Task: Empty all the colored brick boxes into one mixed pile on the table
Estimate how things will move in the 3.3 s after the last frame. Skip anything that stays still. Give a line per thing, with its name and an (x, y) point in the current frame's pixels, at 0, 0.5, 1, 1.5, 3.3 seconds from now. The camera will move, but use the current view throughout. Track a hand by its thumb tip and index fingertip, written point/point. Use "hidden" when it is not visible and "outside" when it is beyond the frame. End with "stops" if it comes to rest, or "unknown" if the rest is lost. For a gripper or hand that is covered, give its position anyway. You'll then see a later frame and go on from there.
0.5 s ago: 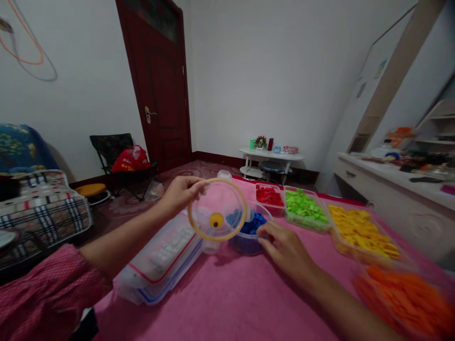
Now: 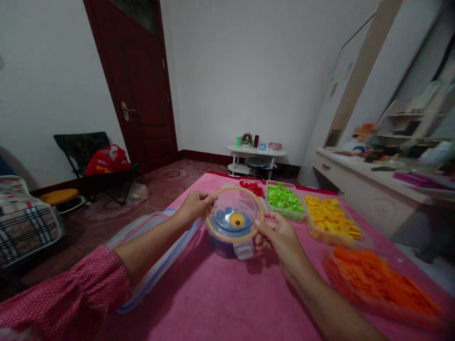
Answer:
round yellow-rimmed lid: (235, 212) (232, 219) (231, 220) (216, 189) (212, 185)
round box of blue bricks: (232, 236) (231, 236) (230, 237) (216, 201) (212, 196)
small red-rimmed lid: (158, 244) (158, 244) (158, 244) (158, 244) (140, 235)
box of red bricks: (253, 189) (253, 189) (253, 189) (253, 189) (248, 200)
left hand: (218, 196)/(214, 206) (215, 206)/(213, 212) (217, 208)/(213, 219) (204, 186)/(205, 195) (122, 230)/(134, 223)
right hand: (255, 218)/(261, 215) (253, 220)/(258, 220) (251, 221)/(255, 226) (231, 200)/(232, 198) (249, 209)/(246, 209)

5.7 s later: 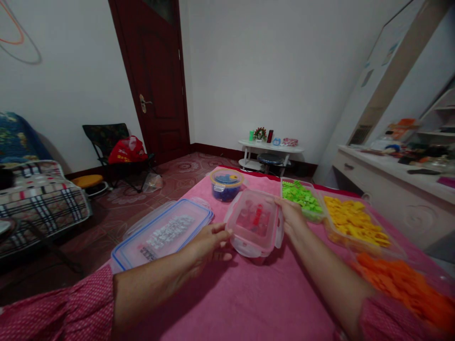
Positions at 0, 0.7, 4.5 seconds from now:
small red-rimmed lid: (255, 220) (257, 223) (263, 180)
box of red bricks: hidden (258, 234) (263, 189)
blue-rimmed lid with writing: (165, 236) (165, 236) (173, 241)
left hand: (238, 231)/(239, 228) (233, 219)/(236, 212) (206, 223)/(204, 220)

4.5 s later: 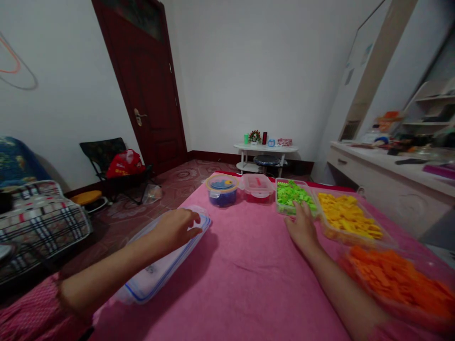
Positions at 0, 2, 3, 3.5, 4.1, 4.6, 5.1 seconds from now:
blue-rimmed lid with writing: (167, 250) hidden (255, 251) (251, 254) (254, 248) (257, 249) (260, 253)
box of green bricks: (294, 198) (259, 253) (252, 268) (251, 270) (256, 262) (258, 264) (261, 269)
right hand: (288, 216)/(292, 201) (222, 268)/(214, 274) (281, 216)/(281, 212) (285, 218)/(285, 213) (295, 227)/(294, 233) (296, 235)/(301, 245) (293, 234)/(287, 247)

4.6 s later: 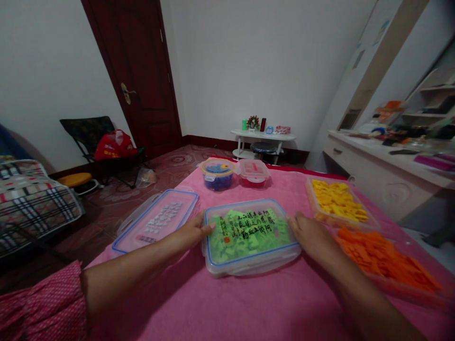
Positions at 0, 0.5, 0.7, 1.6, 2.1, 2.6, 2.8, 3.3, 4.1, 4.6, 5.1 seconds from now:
blue-rimmed lid with writing: (250, 230) (253, 234) (254, 234) (293, 170) (290, 176) stops
box of green bricks: (250, 243) (253, 248) (254, 247) (291, 179) (290, 184) (290, 184) (290, 184) (288, 183) (289, 184) stops
left hand: (223, 224)/(223, 213) (223, 232)/(222, 214) (218, 233)/(219, 211) (232, 239)/(232, 230) (235, 243)/(236, 236) (239, 247)/(241, 245) (239, 246)/(242, 246) (238, 249)/(243, 254) (240, 252)/(242, 259) stops
right hand: (288, 218)/(292, 227) (286, 217)/(279, 229) (291, 216)/(278, 226) (292, 170)/(290, 167) (275, 192)/(271, 192) (296, 195)/(304, 176) (289, 197)/(291, 182) (295, 193)/(291, 184) (297, 190)/(288, 183) (289, 192)/(283, 182) (290, 201)/(283, 185)

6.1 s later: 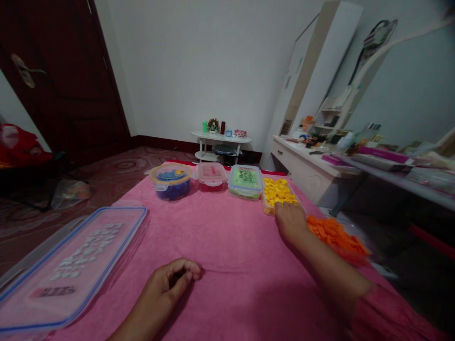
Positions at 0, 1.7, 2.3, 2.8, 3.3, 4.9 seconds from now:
box of yellow bricks: (279, 195) (239, 250) stops
left hand: (197, 271)/(198, 279) (233, 193)/(232, 187) (245, 201)/(247, 191) (238, 186)/(238, 186) (237, 183)/(237, 185) (240, 187)/(236, 187)
right hand: (281, 210)/(279, 208) (259, 177)/(263, 178) (257, 181)/(261, 183) (258, 184)/(263, 183) unknown

